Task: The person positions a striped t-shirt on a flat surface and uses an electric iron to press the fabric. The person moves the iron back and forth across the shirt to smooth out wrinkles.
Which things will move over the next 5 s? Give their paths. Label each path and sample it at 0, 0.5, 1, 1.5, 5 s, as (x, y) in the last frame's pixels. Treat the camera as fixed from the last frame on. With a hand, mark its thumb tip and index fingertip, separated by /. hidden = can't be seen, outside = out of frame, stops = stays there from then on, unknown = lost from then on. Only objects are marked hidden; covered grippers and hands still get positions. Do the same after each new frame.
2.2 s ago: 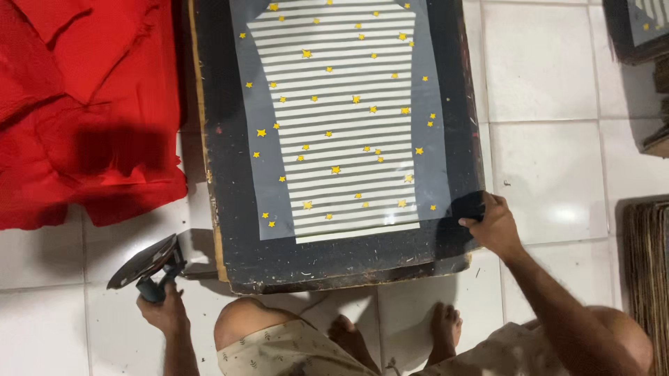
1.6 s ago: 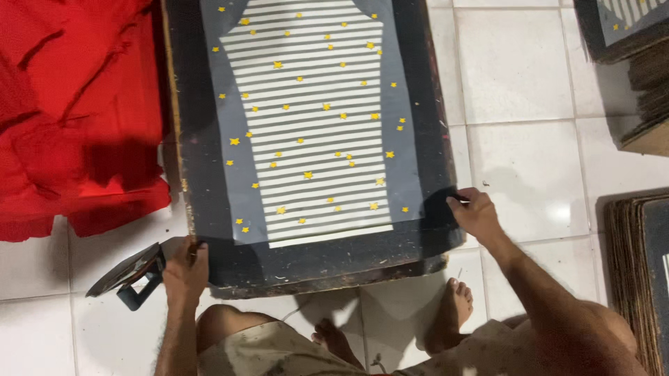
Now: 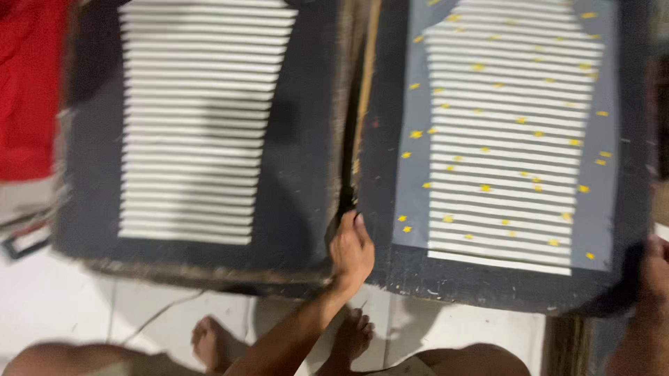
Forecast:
black board with striped sleeve and star film: (506, 136) (500, 125) (490, 131) (480, 122) (480, 122)
left hand: (359, 219)/(357, 214) (367, 229)/(338, 217) (376, 315)/(358, 282) (196, 348)/(213, 348) unknown
right hand: (654, 233)/(645, 234) (627, 237)/(631, 240) (636, 235)/(642, 244) (514, 208)/(502, 204) outside

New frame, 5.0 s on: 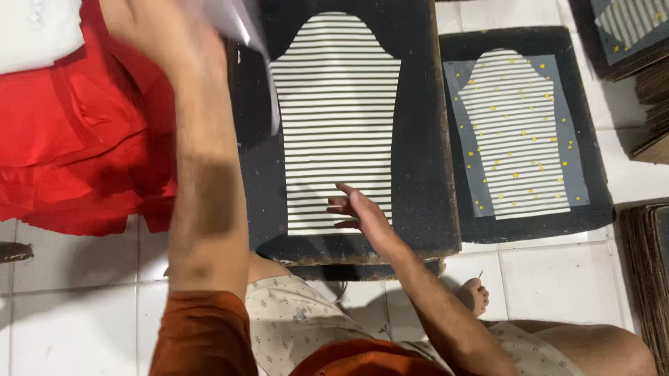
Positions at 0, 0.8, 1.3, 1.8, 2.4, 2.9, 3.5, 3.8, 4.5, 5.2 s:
clear transfer film with yellow stars: hidden (315, 119) (343, 124) (346, 130) stops
right hand: (355, 191)/(337, 186) (390, 194)/(401, 178) (416, 212)/(436, 195) (482, 221)/(462, 224) (470, 203)/(467, 217) (460, 193)/(465, 194) (415, 199)/(420, 185) (418, 200)/(422, 186) (424, 201)/(424, 186) (426, 197)/(425, 184)

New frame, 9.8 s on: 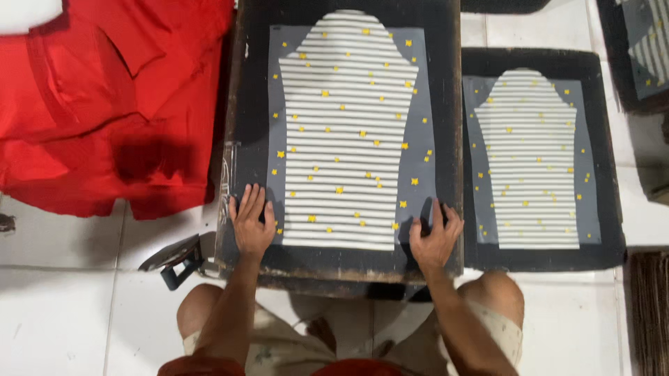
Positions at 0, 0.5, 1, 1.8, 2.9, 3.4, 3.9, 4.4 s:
left hand: (270, 202)/(265, 189) (273, 211)/(269, 197) (273, 218)/(276, 206) (268, 219)/(273, 203) (269, 213)/(268, 201) stops
right hand: (418, 218)/(434, 202) (431, 226)/(441, 211) (421, 226)/(427, 213) (420, 229)/(427, 216) (413, 232)/(416, 221) stops

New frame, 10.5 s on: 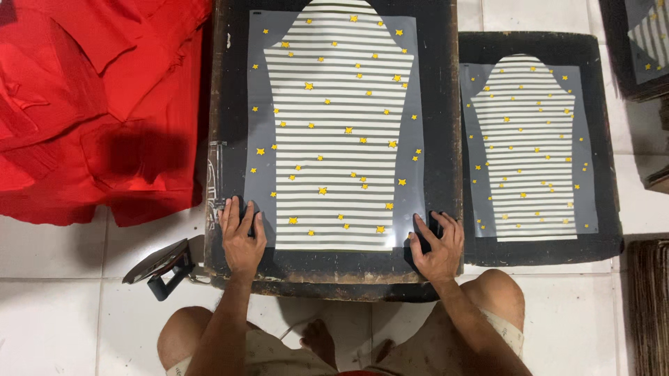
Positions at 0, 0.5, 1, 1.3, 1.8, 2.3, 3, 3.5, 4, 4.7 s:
electric iron: (160, 268) (160, 268) (160, 268) (160, 268) (160, 268) (160, 268) (160, 268) (160, 268) (160, 268) (174, 265)
left hand: (257, 213)/(252, 203) (260, 213)/(254, 202) (260, 213)/(253, 202) (257, 214)/(250, 202) (248, 218)/(244, 202) (266, 224)/(264, 211) (268, 224)/(263, 211) (340, 318)/(354, 327) outside (167, 283)/(163, 286)
right hand: (413, 233)/(415, 218) (412, 231)/(415, 217) (415, 231)/(416, 217) (415, 231)/(417, 217) (416, 234)/(423, 218) (415, 234)/(418, 222) (416, 234)/(419, 221) (435, 234)/(441, 214) (424, 235)/(435, 214) (432, 235)/(444, 215)

